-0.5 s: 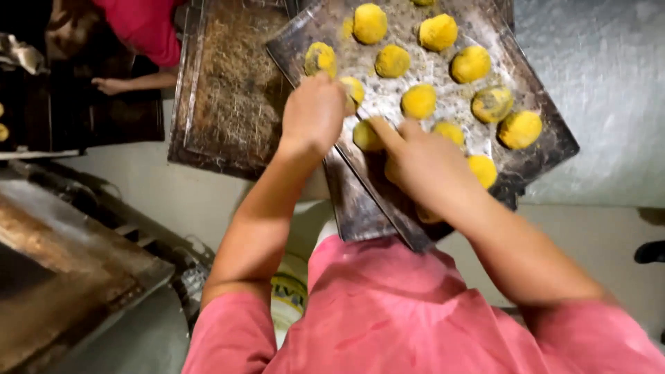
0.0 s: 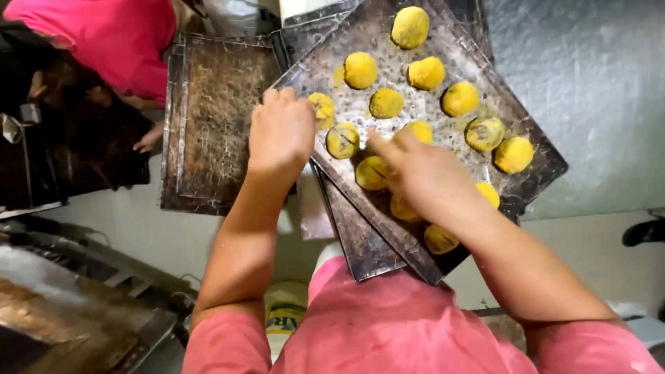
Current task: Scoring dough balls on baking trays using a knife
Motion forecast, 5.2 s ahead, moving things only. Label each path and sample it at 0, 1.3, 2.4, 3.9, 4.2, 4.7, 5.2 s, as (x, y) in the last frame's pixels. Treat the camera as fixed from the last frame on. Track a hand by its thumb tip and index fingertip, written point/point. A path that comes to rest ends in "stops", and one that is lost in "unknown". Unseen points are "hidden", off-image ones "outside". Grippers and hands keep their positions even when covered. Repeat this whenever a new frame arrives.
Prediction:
green-handled knife: hidden (455, 170) (537, 176) (563, 182) (557, 173) (556, 167) (548, 162)
yellow dough ball: (426, 73) (426, 73) (426, 73) (424, 61) (431, 55) (436, 58) (411, 64)
left hand: (298, 118)/(304, 125) (442, 183)/(424, 168) (489, 167)/(480, 157) (423, 76)/(423, 37) (441, 70)/(426, 52) (448, 75)/(439, 28) (414, 86)/(409, 52)
right hand: (396, 175)/(371, 129) (484, 215)/(467, 179) (567, 223)/(552, 199) (573, 211)/(568, 175) (567, 202)/(563, 165) (565, 192)/(561, 157) (554, 188)/(549, 154)

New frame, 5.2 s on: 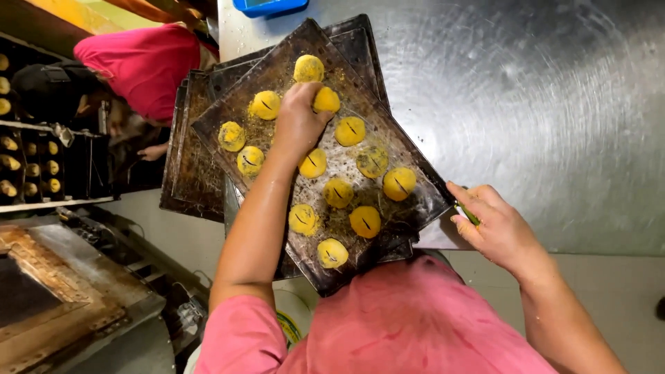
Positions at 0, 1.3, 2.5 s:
green-handled knife: (449, 194) (386, 119) (330, 98)
yellow dough ball: (325, 100) (340, 97) (337, 96)
left hand: (332, 118)/(322, 90) (350, 111)/(342, 86) (341, 111)/(327, 106)
right hand: (456, 220)/(449, 187) (403, 148)/(390, 113) (357, 117)/(336, 100)

